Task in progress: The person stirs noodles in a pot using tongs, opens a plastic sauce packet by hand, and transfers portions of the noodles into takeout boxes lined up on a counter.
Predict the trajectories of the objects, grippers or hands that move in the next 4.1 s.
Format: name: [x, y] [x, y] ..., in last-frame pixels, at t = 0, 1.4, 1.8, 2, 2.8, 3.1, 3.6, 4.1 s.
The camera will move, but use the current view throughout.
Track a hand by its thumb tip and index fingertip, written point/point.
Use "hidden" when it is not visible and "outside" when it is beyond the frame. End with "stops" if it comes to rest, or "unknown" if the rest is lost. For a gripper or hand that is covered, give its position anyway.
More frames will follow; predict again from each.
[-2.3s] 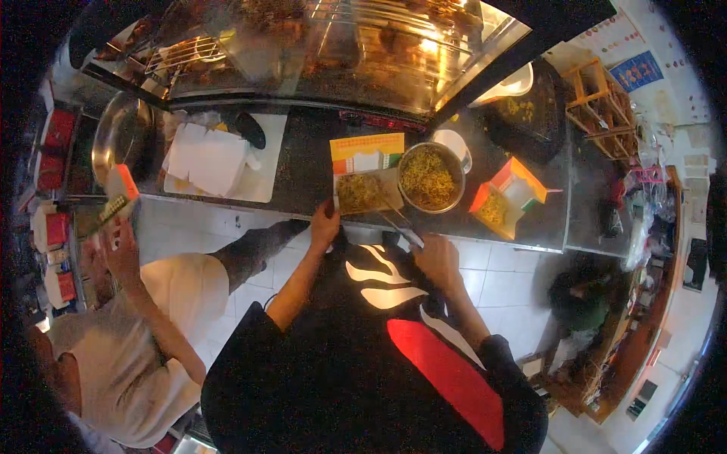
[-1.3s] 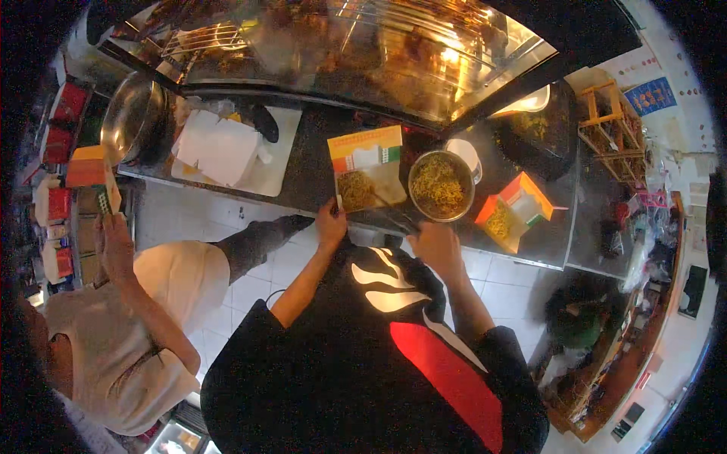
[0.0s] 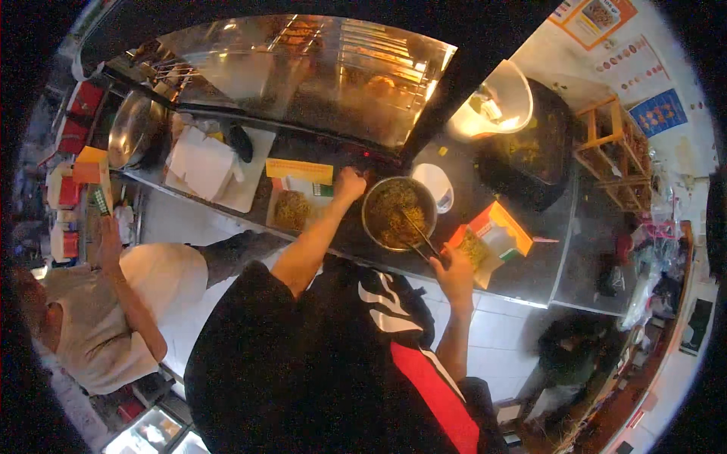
metal tongs: [420, 238] [403, 242] stops
small plastic sauce packet: [363, 174] [302, 233] [312, 222] [318, 216] [316, 213] [331, 218] [331, 211] [318, 208]
left hand: [363, 174]/[356, 179] [300, 242]/[305, 244] [309, 227]/[318, 227] [312, 217]/[318, 212] [326, 213]/[334, 214] [325, 213]/[331, 213] [329, 214]/[331, 214] [308, 216]/[311, 216]
right hand: [430, 259]/[446, 244] [303, 236]/[308, 238] [311, 213]/[321, 211] [312, 210]/[320, 207] [302, 218]/[304, 212] [329, 212]/[334, 209] [334, 209]/[335, 209] [339, 196]/[343, 199]

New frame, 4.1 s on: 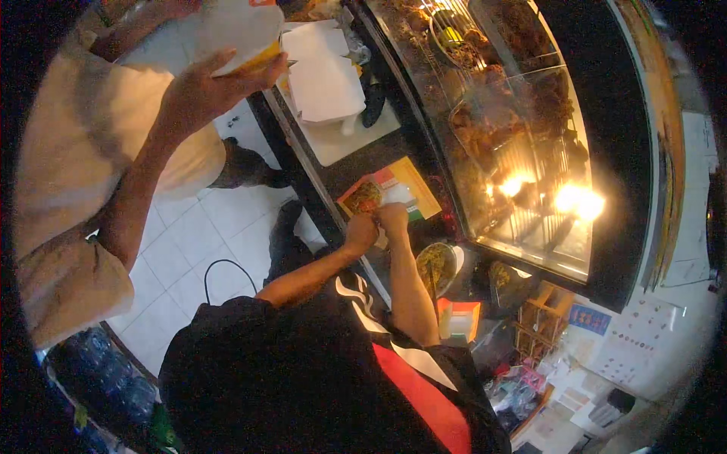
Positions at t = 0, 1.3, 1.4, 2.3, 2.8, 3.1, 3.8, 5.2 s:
metal tongs: [433, 293] [439, 295] [438, 303] [416, 271] [401, 249] [386, 235] [382, 240] [392, 222]
orange, white and green takeout box: [389, 196] [389, 196] [389, 196] [402, 200] [411, 214] [393, 192] [378, 185] [384, 179]
left hand: [376, 219]/[375, 219] [377, 131]/[373, 127] [374, 132]/[369, 125] [392, 279]/[399, 272] [389, 278]/[388, 269] [369, 221]/[366, 221] [355, 208]/[350, 193] [353, 194]/[348, 172]
right hand: [387, 214]/[389, 219] [429, 321]/[442, 317] [431, 327]/[442, 320] [396, 257]/[404, 249] [398, 275]/[406, 262] [383, 260]/[391, 245] [381, 259]/[393, 248] [405, 236]/[407, 231]

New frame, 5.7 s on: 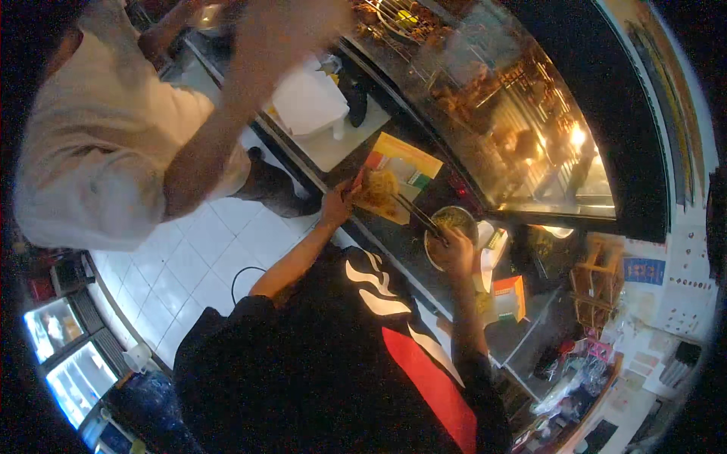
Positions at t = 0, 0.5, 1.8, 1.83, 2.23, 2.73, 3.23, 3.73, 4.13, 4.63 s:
metal tongs: [419, 217] hidden [423, 216] [424, 215] [412, 201] [414, 210] [434, 205] [406, 207] [422, 195] [420, 208]
left hand: [350, 190]/[354, 192] [496, 230]/[500, 230] [351, 188]/[348, 177] [351, 188]/[349, 177] [346, 188]/[345, 175] [351, 188]/[344, 175] [352, 186]/[347, 174] [359, 183]/[352, 172] stops
right hand: [437, 240]/[440, 224] [427, 242]/[432, 231] [436, 234]/[438, 222] [436, 232]/[438, 221] [425, 215]/[427, 209] [428, 231]/[432, 220] [443, 216]/[448, 213] [426, 209]/[425, 212] [432, 208]/[434, 211] [433, 210]/[434, 215]

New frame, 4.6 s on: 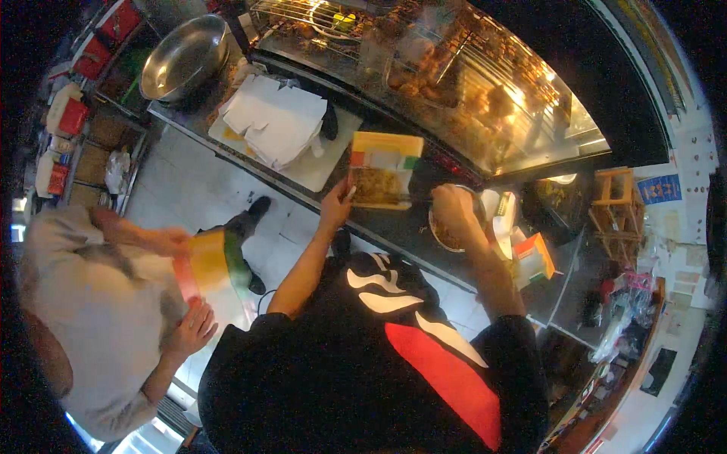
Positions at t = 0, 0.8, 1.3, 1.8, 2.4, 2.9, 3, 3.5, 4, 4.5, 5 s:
metal tongs: [418, 199] [402, 205] [414, 202] [434, 206] [420, 194] [440, 211] [425, 195] [418, 226] [406, 226] [521, 280] [484, 242]
orange, white and green takeout box: [384, 171] [380, 166] [389, 173] [389, 172] [389, 168] [388, 169] [387, 170] [377, 166] [369, 163] [385, 166] [385, 166]
left hand: [354, 190]/[346, 183] [360, 189]/[353, 182] [358, 193]/[354, 183] [359, 192]/[354, 182] [358, 195]/[354, 182] [358, 194]/[352, 181] [358, 193]/[351, 184] [352, 191]/[345, 182] [341, 191]/[335, 181] [483, 256]/[478, 255] [417, 236]/[413, 233]
right hand: [432, 196]/[434, 200] [428, 205]/[431, 209] [440, 200]/[438, 199] [450, 206]/[452, 206] [448, 202]/[444, 192] [444, 215]/[450, 206] [444, 224]/[450, 212] [425, 252]/[435, 234] [414, 253]/[424, 233] [500, 308]/[516, 299] [493, 250]/[492, 254]

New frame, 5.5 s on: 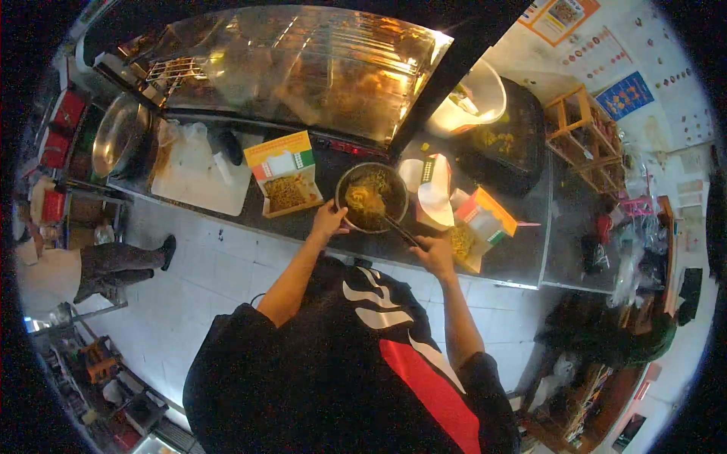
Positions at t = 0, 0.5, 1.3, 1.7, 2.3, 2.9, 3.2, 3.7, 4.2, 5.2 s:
metal tongs: [398, 229] [444, 228] [461, 235] [456, 233] [445, 239] [472, 237] [468, 235] [471, 243] [462, 243] [417, 238]
steel pot of noodles: [371, 197] [374, 202] [402, 199] [401, 207] [410, 208] [394, 214] [392, 214] [402, 205] [405, 202] [378, 225]
left hand: [345, 209]/[343, 202] [343, 214]/[344, 203] [363, 203]/[364, 187] [361, 212]/[363, 197] [362, 212]/[363, 193] [346, 217]/[349, 206] [345, 220]/[346, 208] [349, 210]/[353, 198] [347, 203]/[344, 186] [339, 236]/[339, 222]
right hand: [412, 249]/[418, 239] [457, 253]/[461, 241] [470, 254]/[475, 247] [477, 243]/[478, 246] [450, 266]/[460, 262] [481, 269]/[487, 261] [478, 262]/[485, 261] [488, 263]/[490, 265] [468, 273]/[475, 271] [428, 265]/[438, 259]

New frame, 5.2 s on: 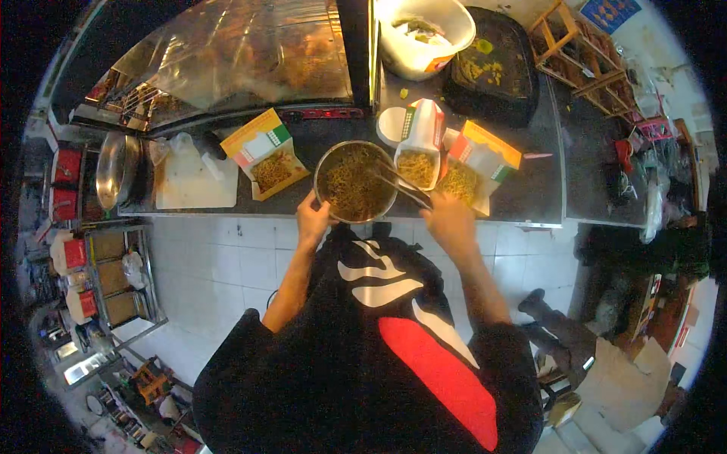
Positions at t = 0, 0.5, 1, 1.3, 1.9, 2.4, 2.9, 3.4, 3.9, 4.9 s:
metal tongs: [404, 187] [400, 212] [436, 193] [440, 195] [454, 191] [442, 194] [447, 177] [332, 205] [318, 201] [190, 187]
steel pot of noodles: [356, 182] [347, 184] [353, 177] [345, 181] [339, 182] [344, 184] [326, 202] [296, 192] [269, 211] [164, 202]
left hand: [327, 202]/[326, 188] [320, 204]/[318, 191] [325, 195]/[323, 184] [320, 199]/[318, 188] [314, 203]/[312, 192] [318, 205]/[315, 196] [303, 223]/[301, 215] [278, 219]/[275, 213] [264, 244]/[255, 236] [160, 227]/[155, 223]
right hand: [422, 214]/[433, 206] [425, 234]/[433, 223] [456, 212]/[464, 208] [456, 211]/[465, 209] [474, 216]/[486, 207] [463, 215]/[474, 205] [474, 213]/[478, 194] [355, 219]/[362, 197] [342, 202]/[331, 178] [199, 191]/[198, 180]

